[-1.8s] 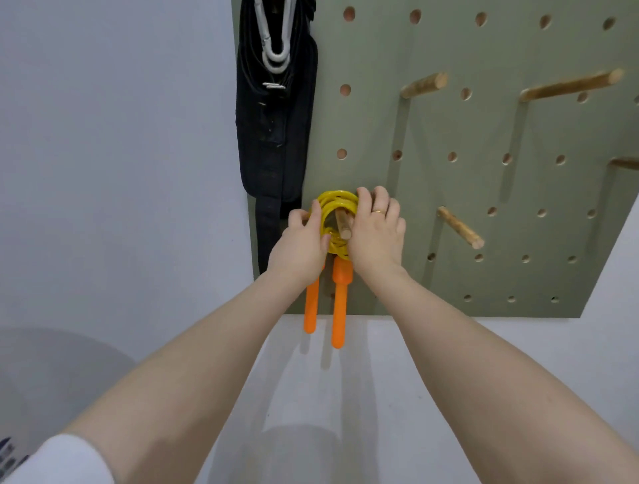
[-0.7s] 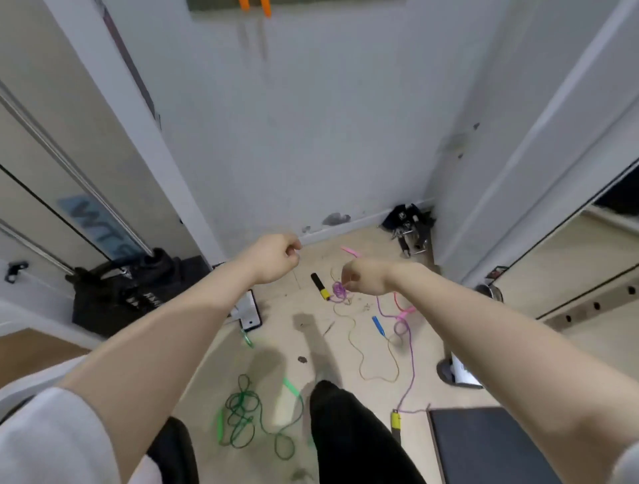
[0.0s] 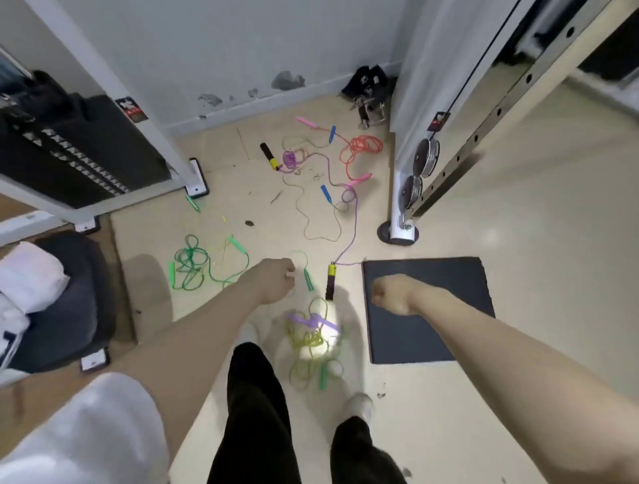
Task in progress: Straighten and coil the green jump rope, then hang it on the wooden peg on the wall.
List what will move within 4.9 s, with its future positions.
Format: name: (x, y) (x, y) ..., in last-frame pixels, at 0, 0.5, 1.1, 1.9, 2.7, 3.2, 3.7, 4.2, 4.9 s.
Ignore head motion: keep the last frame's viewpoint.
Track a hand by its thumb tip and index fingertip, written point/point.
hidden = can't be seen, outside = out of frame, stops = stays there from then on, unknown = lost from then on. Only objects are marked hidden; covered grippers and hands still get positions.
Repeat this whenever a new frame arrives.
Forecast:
green jump rope with green handles: (321, 339) (321, 339) (321, 339) (309, 333) (288, 320) outside (318, 403) outside outside
left hand: (293, 277)/(293, 270) (289, 352)/(288, 346) (295, 359)/(297, 356) (307, 335)/(310, 339) (204, 364)/(177, 387) (267, 464)/outside (155, 349)/(155, 303) outside outside
right hand: (377, 295)/(383, 306) (360, 358)/(360, 364) (341, 366)/(332, 355) (311, 327)/(311, 332) (437, 262)/(441, 283) (350, 416)/(353, 322) (349, 423)/(357, 481) (484, 434)/(470, 436) outside

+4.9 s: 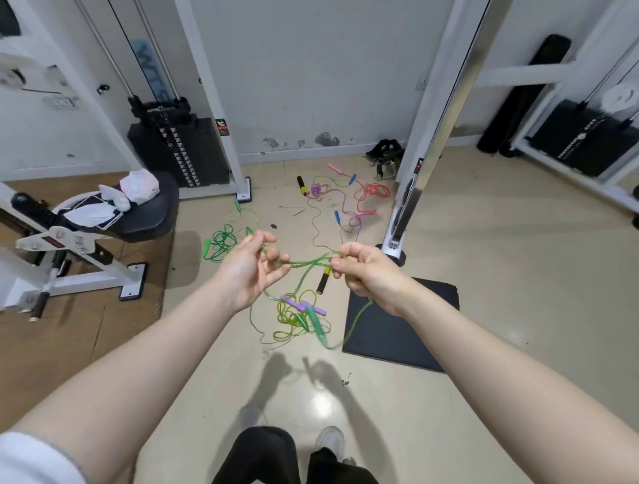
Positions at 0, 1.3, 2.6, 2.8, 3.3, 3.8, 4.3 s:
green jump rope with green handles: (310, 271) (259, 335) (200, 352) (189, 338) (190, 326) (169, 321) (166, 287)
left hand: (258, 231)/(272, 239) (252, 330)/(254, 373) (174, 270)/(185, 241) (196, 301)/(225, 294) (159, 263)/(169, 231) (105, 274)/(213, 302) (153, 224)/(171, 228)
right hand: (331, 261)/(333, 263) (269, 265)/(270, 238) (200, 367)/(202, 377) (167, 331)/(171, 340) (196, 338)/(205, 343) (188, 262)/(181, 278) (176, 308)/(181, 315)

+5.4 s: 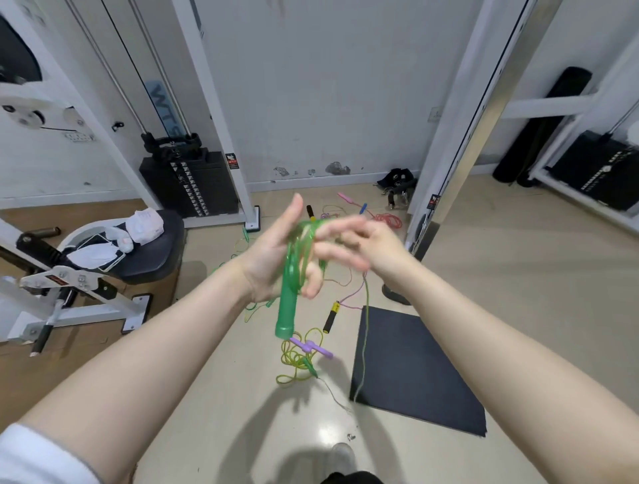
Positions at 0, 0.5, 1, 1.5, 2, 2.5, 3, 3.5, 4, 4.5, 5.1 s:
green jump rope with green handles: (301, 257) (315, 282) (280, 265) (254, 212) (229, 182) (206, 191) (202, 190) (204, 183) (180, 160) (213, 182) (202, 180)
left hand: (310, 197)/(369, 225) (318, 221)/(361, 266) (282, 215)/(294, 229) (249, 167)/(258, 177) (209, 125)/(261, 161) (209, 142)/(230, 192) (216, 152)/(241, 201) (212, 152)/(233, 184) (177, 117)/(184, 159) (212, 164)/(223, 169) (207, 165)/(215, 172)
right hand: (330, 232)/(330, 247) (325, 238)/(334, 246) (305, 269)/(317, 273) (276, 236)/(269, 243) (250, 191)/(245, 199) (225, 168)/(229, 171) (223, 164)/(225, 168) (207, 180)/(204, 184) (204, 147)/(193, 156) (223, 167)/(226, 183) (220, 155)/(213, 149)

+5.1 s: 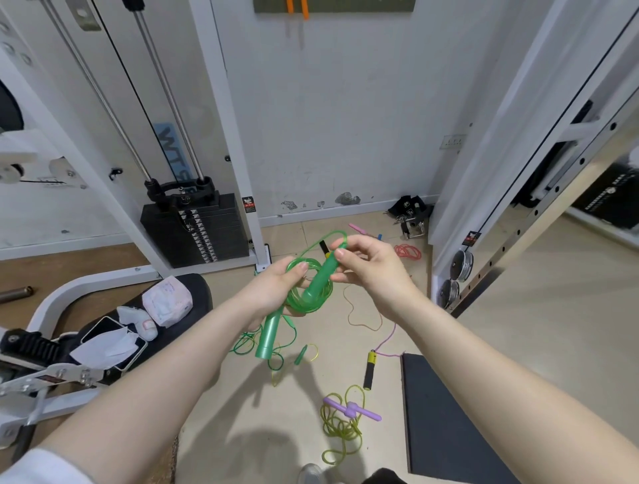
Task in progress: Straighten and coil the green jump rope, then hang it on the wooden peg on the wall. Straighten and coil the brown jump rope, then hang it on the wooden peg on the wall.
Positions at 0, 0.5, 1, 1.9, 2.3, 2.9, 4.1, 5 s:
green jump rope with green handles: (308, 285) (308, 281) (319, 252) (355, 124) (384, 10) outside outside hidden
left hand: (307, 261)/(316, 269) (305, 251)/(318, 257) (317, 227)/(330, 235) (344, 151)/(345, 135) (362, 62)/(361, 49) outside outside (362, 135)/(361, 127)
right hand: (334, 254)/(330, 249) (324, 268)/(320, 267) (325, 242)/(309, 256) (352, 147)/(353, 144) (374, 56)/(377, 48) outside outside (396, 136)/(396, 137)

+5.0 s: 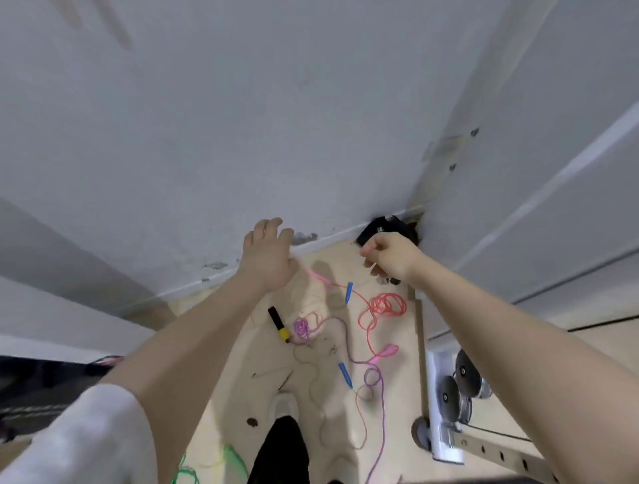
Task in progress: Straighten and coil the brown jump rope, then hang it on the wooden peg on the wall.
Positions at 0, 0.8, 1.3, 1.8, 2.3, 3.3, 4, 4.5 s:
brown jump rope with blue handles: (327, 371) (327, 371) (321, 389) (331, 375) (319, 324) (331, 199) (353, 201) (356, 163)
left hand: (292, 256)/(290, 226) (306, 380)/(307, 367) (306, 381)/(308, 370) (341, 376)/(350, 354) (274, 300)/(279, 318) (249, 202)/(230, 230) (347, 227)/(330, 246) (335, 170)/(349, 194)
right hand: (365, 250)/(364, 258) (353, 397)/(353, 397) (349, 386)/(351, 384) (337, 371)/(338, 372) (367, 355)/(377, 359) (377, 199)/(349, 199) (410, 135)/(419, 150) (445, 135)/(446, 139)

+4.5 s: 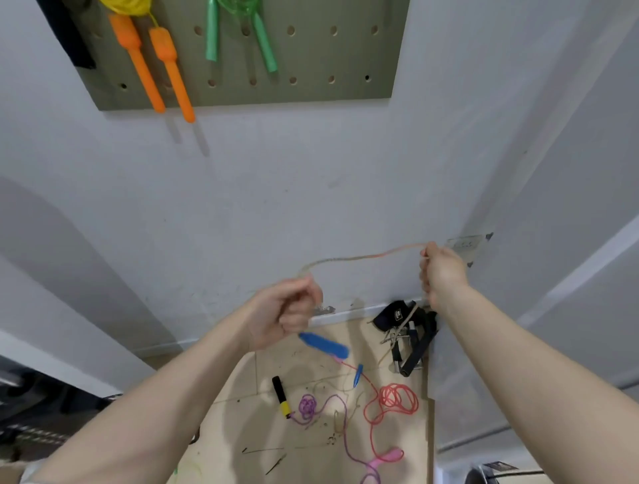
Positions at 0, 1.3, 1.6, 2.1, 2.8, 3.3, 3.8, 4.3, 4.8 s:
brown jump rope with blue handles: (354, 261) (352, 290) (362, 278) (327, 281) (335, 285) (383, 286) (358, 290) (354, 262) (379, 274)
left hand: (319, 276)/(325, 295) (339, 239)/(345, 237) (386, 197)/(467, 252) (324, 237)/(349, 277) (312, 219)/(314, 237) (447, 240)/(483, 271) (361, 246)/(375, 299) (369, 214)/(379, 212) (408, 265)/(405, 305)
right hand: (427, 251)/(424, 255) (370, 292)/(360, 296) (379, 250)/(374, 272) (361, 254)/(362, 264) (391, 319)/(367, 308) (426, 250)/(422, 266) (421, 276)/(398, 277) (386, 320)/(385, 326) (417, 253)/(407, 262)

